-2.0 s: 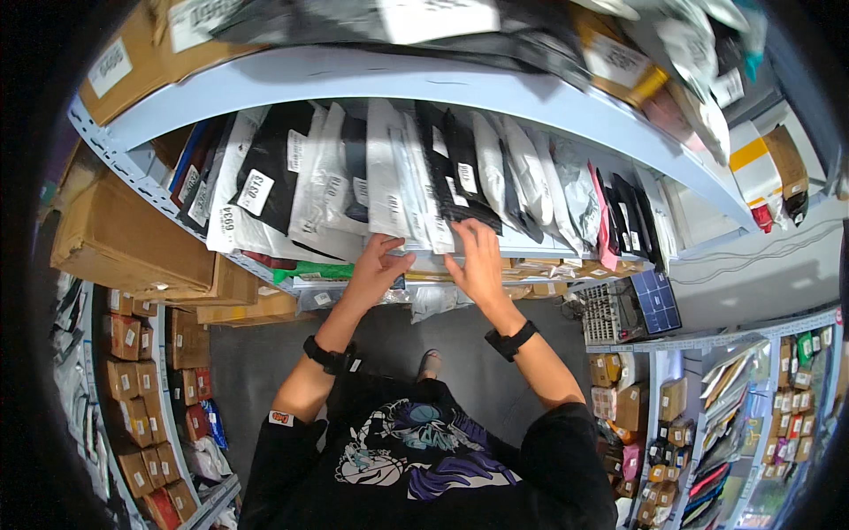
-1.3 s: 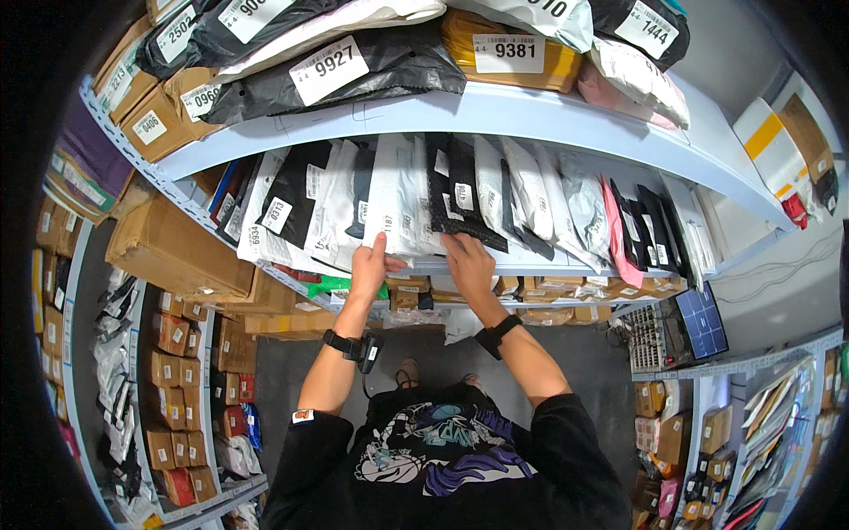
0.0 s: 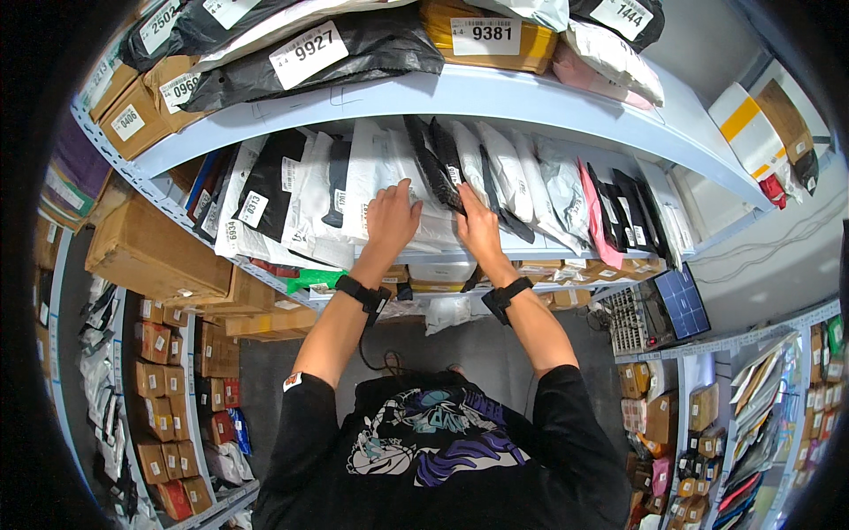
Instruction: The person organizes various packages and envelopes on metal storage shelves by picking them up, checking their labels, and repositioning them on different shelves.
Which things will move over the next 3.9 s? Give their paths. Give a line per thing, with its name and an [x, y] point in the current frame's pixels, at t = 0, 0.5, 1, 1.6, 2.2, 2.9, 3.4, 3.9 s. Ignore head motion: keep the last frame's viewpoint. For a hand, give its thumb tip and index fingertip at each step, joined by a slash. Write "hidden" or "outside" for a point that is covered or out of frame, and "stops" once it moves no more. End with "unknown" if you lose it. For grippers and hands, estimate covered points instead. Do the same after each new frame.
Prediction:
black bubble mailer labeled 4190: [447, 162] [443, 174] [444, 177] [453, 164] [445, 170] [441, 174] [435, 179] [437, 167]
black bubble mailer: [427, 166] [419, 174] [418, 169] [423, 172] [408, 168] [414, 160] [411, 158] [420, 155]
left hand: [418, 204]/[407, 181] [418, 210]/[412, 189] [439, 209]/[427, 199] [401, 194]/[381, 175] [397, 200]/[389, 180] [434, 201]/[423, 172] [442, 192]/[423, 172] [434, 193]/[424, 182]
right hand: [464, 213]/[463, 186] [457, 236]/[453, 206] [433, 246]/[448, 200] [445, 226]/[458, 186] [436, 226]/[436, 190] [456, 221]/[469, 195] [467, 218]/[469, 197] [469, 232]/[473, 209]

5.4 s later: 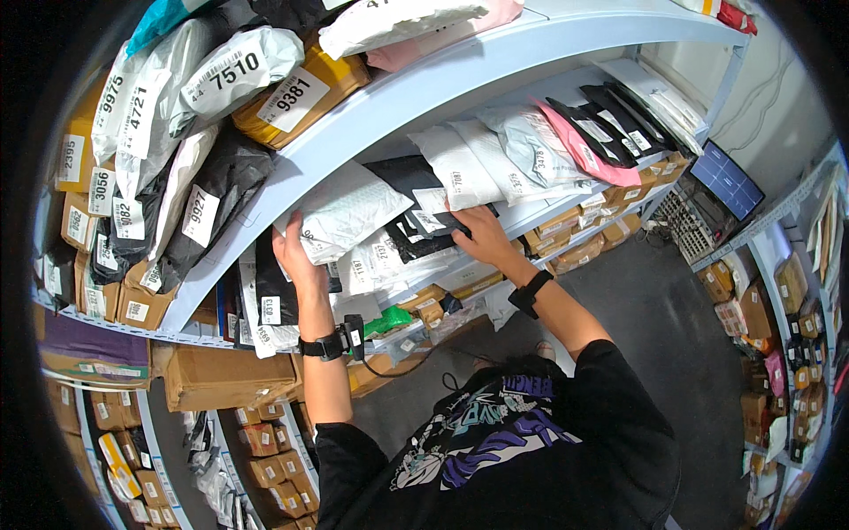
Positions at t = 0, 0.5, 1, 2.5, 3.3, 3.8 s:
black bubble mailer labeled 4190: [401, 192] [401, 192] [401, 192] [429, 202] [603, 173] [618, 137]
dark gray mailer labeled 5257: [427, 189] [427, 191] [429, 186] [464, 209] [645, 197] [650, 175]
left hand: [297, 215]/[296, 203] [295, 229]/[295, 217] [300, 229]/[301, 218] [432, 200]/[432, 190] [623, 222]/[623, 215] [622, 214]/[615, 195]
right hand: [457, 232]/[450, 209] [448, 230]/[443, 198] [454, 222]/[440, 192] [489, 245]/[484, 219] [655, 253]/[652, 239] [668, 238]/[662, 219]

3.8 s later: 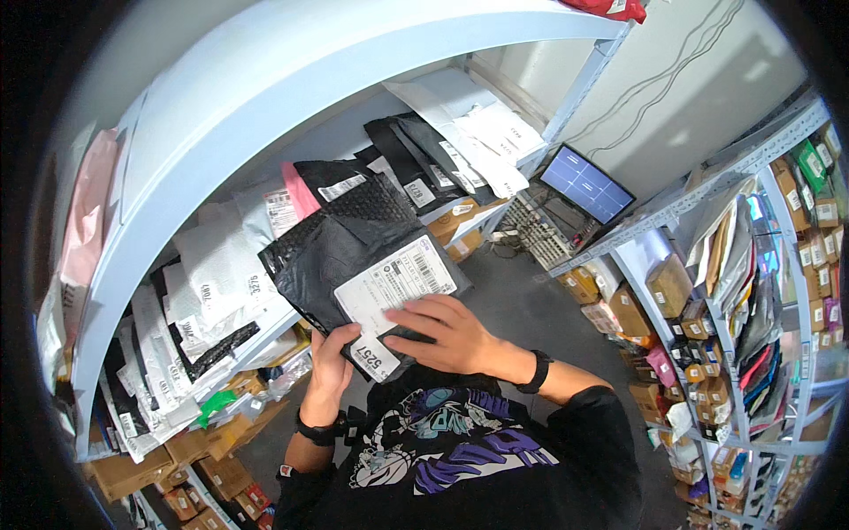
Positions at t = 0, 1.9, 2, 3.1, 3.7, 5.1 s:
black bubble mailer labeled 4190: [348, 225] [437, 141] [441, 140] [410, 146] [403, 140] [373, 169]
dark gray mailer labeled 5257: [371, 289] [494, 125] [495, 125] [438, 137] [431, 138] [380, 174]
dark gray mailer labeled 6293: [438, 150] hidden hidden hidden hidden [408, 158]
black mailer labeled 0842: [385, 170] [385, 170] [385, 170] [395, 181] [388, 171] [356, 187]
black mailer with large white label: [337, 182] [337, 182] [337, 182] [337, 182] [351, 202] [329, 208]
left hand: [354, 327]/[353, 297] [427, 144]/[410, 142] [430, 145]/[414, 145] [395, 181]/[385, 183] [386, 177]/[357, 173] [243, 246]/[232, 250]
right hand: [415, 350]/[395, 338] [493, 117]/[491, 99] [489, 123]/[488, 106] [439, 168]/[423, 152] [441, 180]/[424, 162] [415, 189]/[411, 169]

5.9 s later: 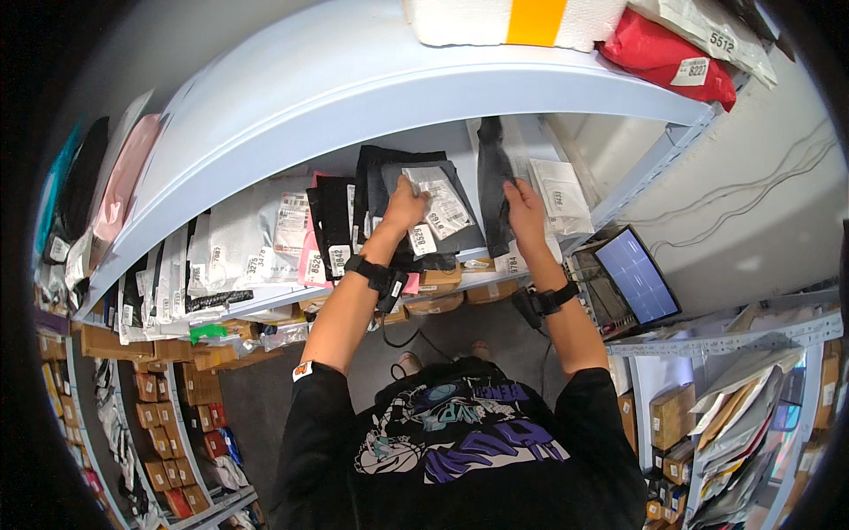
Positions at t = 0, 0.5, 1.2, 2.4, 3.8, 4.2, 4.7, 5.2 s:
white padded mailer labeled 8165: [435, 205] [384, 170] [333, 192] [320, 214] [338, 212] [381, 200] [470, 180] [475, 167]
dark gray mailer labeled 6293: [495, 185] [450, 191] [429, 182] stops
white envelope labeled 9224: hidden hidden hidden hidden [444, 204] [482, 217] stops
white envelope labeled 9433: [560, 196] [560, 196] [560, 196] [564, 198] [458, 197] [547, 197] stops
long white mailer: [520, 179] [520, 179] [513, 180] [508, 179] [508, 179] [515, 177] [551, 163] [560, 179]
left hand: [425, 192]/[413, 183] [372, 166]/[368, 160] [318, 188]/[314, 174] [306, 208]/[303, 204] [323, 208]/[320, 190] [368, 190]/[362, 175] [463, 168]/[466, 159] [464, 158]/[474, 154]
right hand: [510, 183]/[501, 186] [458, 210]/[463, 196] [500, 232]/[508, 198] [516, 203]/[526, 208] [463, 207]/[465, 195] [528, 254]/[534, 216] [565, 225]/[574, 201] [566, 234]/[575, 207]

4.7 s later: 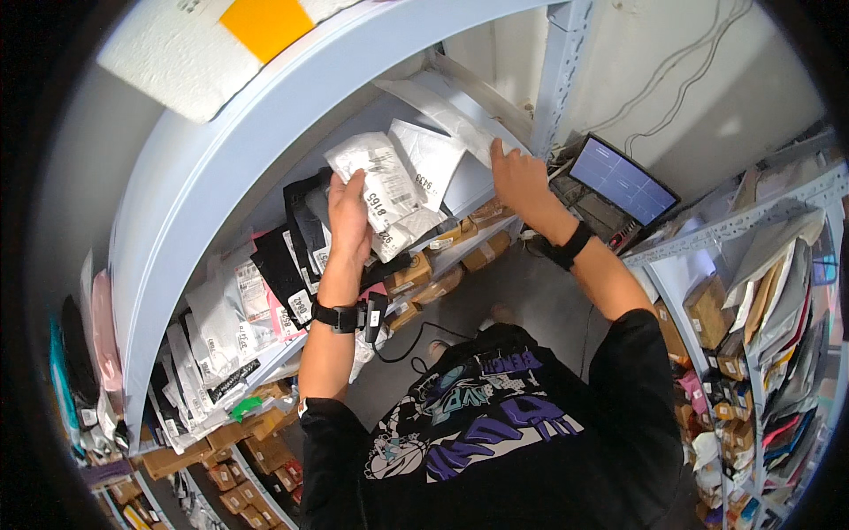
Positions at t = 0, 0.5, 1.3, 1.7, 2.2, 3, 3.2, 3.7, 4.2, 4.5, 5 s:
white padded mailer labeled 8165: [375, 179] [381, 160] [439, 174] [439, 173] [405, 179] [403, 180] [399, 177] stops
dark gray mailer labeled 6293: [325, 205] [325, 205] [325, 205] [325, 205] [325, 205] [325, 205] [325, 205] [325, 205] [325, 205] [349, 208] [341, 209]
white envelope labeled 9224: [402, 228] [402, 228] [402, 228] [402, 228] [412, 222] [387, 219] [384, 220] [388, 219] [378, 200] [378, 198] [368, 200]
white envelope labeled 9433: [428, 162] [428, 162] hidden hidden [431, 204] [395, 192] [390, 195] [389, 190] [392, 186] [392, 183] [389, 177]
long white mailer: [451, 117] [474, 127] [478, 134] [476, 136] [475, 112] [428, 149] [427, 150] [429, 149] [434, 145] stops
left hand: [361, 172]/[363, 160] [362, 159]/[372, 149] [417, 177]/[390, 162] [420, 174]/[419, 178] [396, 180]/[386, 174] [385, 217]/[374, 222] [387, 233]/[374, 240] [387, 217]/[366, 210] [371, 190]/[358, 176] [347, 204]/[335, 193] [337, 214]/[321, 196]
right hand: [503, 169]/[501, 140] [512, 177]/[507, 145] [495, 192]/[468, 169] [489, 191]/[468, 168] [500, 168]/[493, 134] [439, 213]/[422, 182] [434, 216]/[408, 192] [435, 209]/[411, 184] [433, 197]/[407, 176] [427, 226]/[402, 186] [416, 239]/[388, 196]

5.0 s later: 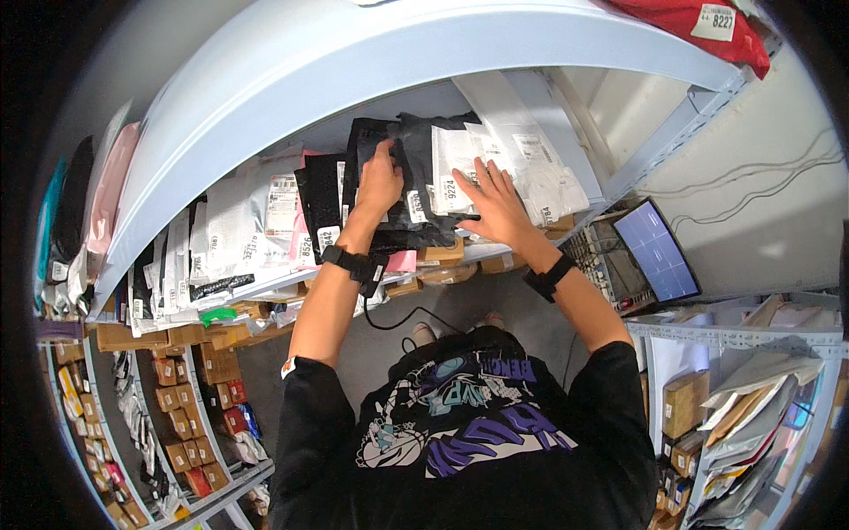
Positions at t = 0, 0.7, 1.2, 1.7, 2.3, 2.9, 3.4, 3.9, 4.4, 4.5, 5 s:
black bubble mailer labeled 4190: [362, 166] [362, 173] [364, 166] [364, 169] [371, 174] [372, 176] [371, 190] stops
left hand: [398, 168]/[389, 144] [374, 178]/[353, 163] [400, 178]/[376, 161] [400, 173]/[388, 151] [402, 165]/[387, 154] [377, 195]/[368, 194] [355, 216]/[339, 192] [349, 261]/[319, 227] [358, 265]/[336, 228] [356, 266]/[337, 231] [326, 267]/[310, 228]
right hand: [464, 224]/[457, 173] [464, 222]/[457, 172] [464, 217]/[454, 172] [468, 212]/[461, 167] [471, 216]/[465, 168] [455, 214]/[439, 174] [457, 221]/[440, 180] [456, 222]/[443, 181] [457, 222]/[442, 181] [457, 223]/[442, 180] [422, 269]/[407, 239]

